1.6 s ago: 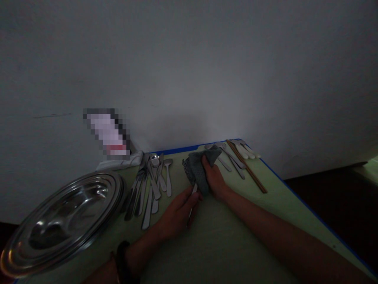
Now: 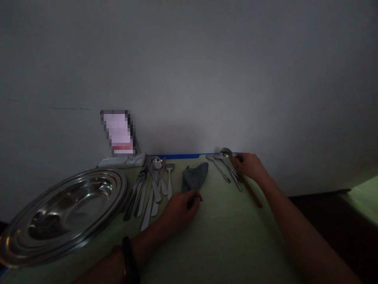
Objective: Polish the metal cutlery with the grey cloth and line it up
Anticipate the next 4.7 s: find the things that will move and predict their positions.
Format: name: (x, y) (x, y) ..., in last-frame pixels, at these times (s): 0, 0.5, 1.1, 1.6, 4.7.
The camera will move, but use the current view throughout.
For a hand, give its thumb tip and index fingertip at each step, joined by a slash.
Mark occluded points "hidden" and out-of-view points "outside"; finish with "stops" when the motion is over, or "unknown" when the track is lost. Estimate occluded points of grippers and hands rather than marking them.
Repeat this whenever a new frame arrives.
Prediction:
grey cloth: (195, 176) (195, 176) (195, 176) (195, 176) (204, 165)
square-tipped metal spoon: (169, 179) (169, 179) (169, 179) (169, 179) (190, 174)
left hand: (199, 200)/(202, 202) (200, 203)/(202, 206) (200, 203)/(203, 207) (200, 204)/(203, 207) (192, 188)/(193, 197)
right hand: (232, 158)/(232, 161) (233, 160)/(231, 160) (229, 163)/(226, 161) (229, 164)/(227, 163) (210, 160)/(197, 166)

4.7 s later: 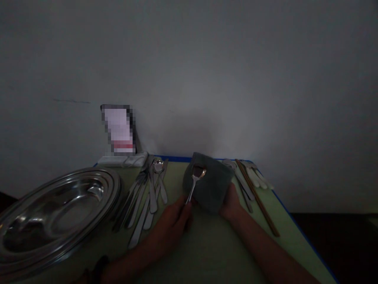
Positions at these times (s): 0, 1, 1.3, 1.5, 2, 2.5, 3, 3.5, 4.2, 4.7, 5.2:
grey cloth: (210, 183) (201, 187) (201, 188) (199, 189) (202, 190) (208, 185) (205, 186) (207, 185) (206, 183) (193, 194) (199, 175)
square-tipped metal spoon: (193, 188) (169, 187) (170, 194) (174, 204) (174, 204) (174, 204) (175, 192) (180, 196) (168, 193) (177, 187) (182, 184)
small round metal spoon: (161, 178) (161, 178) (161, 178) (161, 178) (157, 176) (182, 183) (171, 185) stops
left hand: (193, 203)/(194, 214) (168, 204)/(176, 189) (177, 199)/(178, 194) (165, 183)/(163, 182) (175, 184)/(172, 176) (175, 191)/(177, 182) (170, 204)/(177, 185) (173, 215)/(187, 197) (166, 197)/(176, 190) (176, 208)/(188, 198) (176, 208)/(186, 195)
right hand: (218, 171)/(202, 175) (218, 171)/(211, 171) (216, 171)/(210, 172) (214, 172)/(209, 171) (216, 174)/(211, 173) (222, 172)/(219, 169) (217, 173)/(213, 171) (219, 174)/(213, 171) (223, 172)/(216, 169) (198, 186)/(194, 185) (209, 171)/(212, 161)

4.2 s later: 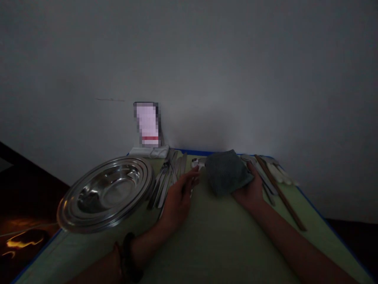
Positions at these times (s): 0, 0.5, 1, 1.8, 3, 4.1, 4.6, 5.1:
grey cloth: (227, 173) (214, 181) (218, 167) (216, 181) (216, 174) (222, 164) (215, 173) (223, 164)
square-tipped metal spoon: (195, 177) (205, 171) (207, 169) (204, 168) (207, 168) (203, 173) (207, 193) (207, 179)
left hand: (192, 181)/(200, 175) (202, 191)/(212, 182) (202, 191)/(210, 181) (199, 186)/(208, 179) (201, 187)/(211, 182) (202, 182)/(204, 176) (210, 197)/(212, 199) (207, 191)/(210, 197)
right hand: (244, 163)/(237, 160) (219, 175)/(215, 174) (228, 163)/(230, 154) (227, 174)/(226, 167) (227, 168)/(230, 163) (237, 159)/(218, 161) (216, 173)/(215, 167) (227, 160)/(225, 158)

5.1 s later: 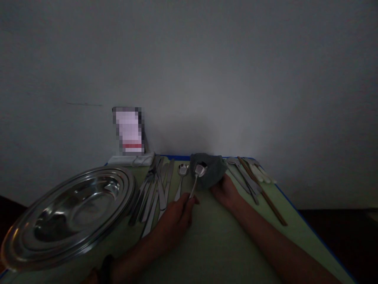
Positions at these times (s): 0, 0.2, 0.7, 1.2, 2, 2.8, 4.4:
grey cloth: (210, 170) (214, 170) (207, 172) (203, 175) (201, 179) (196, 183) hidden
square-tipped metal spoon: (194, 188) (196, 190) (199, 198) (195, 199) (196, 199) (197, 189) (200, 203)
left hand: (194, 200)/(198, 206) (195, 201)/(199, 208) (198, 207)/(200, 214) (196, 204)/(197, 214) (197, 206)/(199, 211) (198, 205)/(197, 218) (204, 221)/(201, 236)
right hand: (214, 166)/(211, 165) (218, 164)/(213, 166) (207, 171)/(199, 176) (201, 179)/(201, 168) (201, 177)/(195, 181) (197, 179)/(192, 185) unknown

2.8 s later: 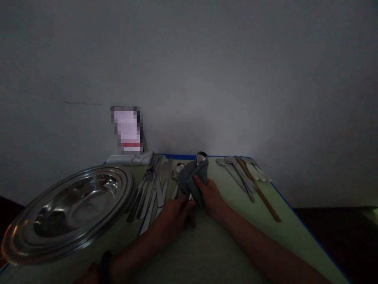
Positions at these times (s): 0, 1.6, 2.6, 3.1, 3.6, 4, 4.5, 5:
grey cloth: (193, 179) hidden (200, 175) (203, 174) (199, 175) (201, 177) stops
square-tipped metal spoon: (194, 185) (196, 198) (196, 198) (194, 198) stops
left hand: (194, 201)/(194, 213) (200, 215)/(196, 230) (201, 213)/(196, 229) (198, 206)/(196, 221) (199, 207)/(197, 221) (194, 202)/(189, 229) (196, 201)/(188, 231) (197, 203)/(188, 233)

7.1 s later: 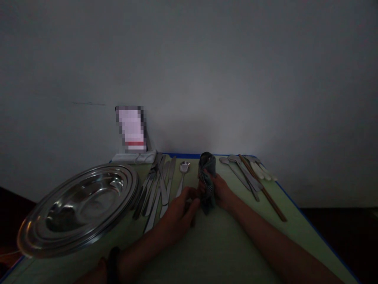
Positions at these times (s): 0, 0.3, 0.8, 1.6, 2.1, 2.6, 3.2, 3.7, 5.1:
grey cloth: (207, 181) (204, 183) (204, 197) (206, 194) (204, 200) (207, 194) (210, 177) (220, 175) (227, 160)
square-tipped metal spoon: (206, 178) (203, 180) (196, 190) (190, 189) (191, 193) (190, 183) (190, 166) (197, 174) (193, 151)
left hand: (199, 199)/(200, 201) (198, 198)/(199, 197) (186, 186)/(185, 194) (177, 180)/(176, 188) (184, 187)/(183, 204) (184, 178)/(183, 180) (175, 176)/(181, 163) (182, 171)/(170, 186) (169, 168)/(176, 137)
right hand: (204, 170)/(200, 178) (200, 173)/(196, 179) (193, 192)/(197, 199) (198, 192)/(197, 195) (194, 199)/(198, 201) (195, 189)/(203, 195) (194, 170)/(200, 175) (210, 172)/(211, 178) (216, 160)/(216, 165)

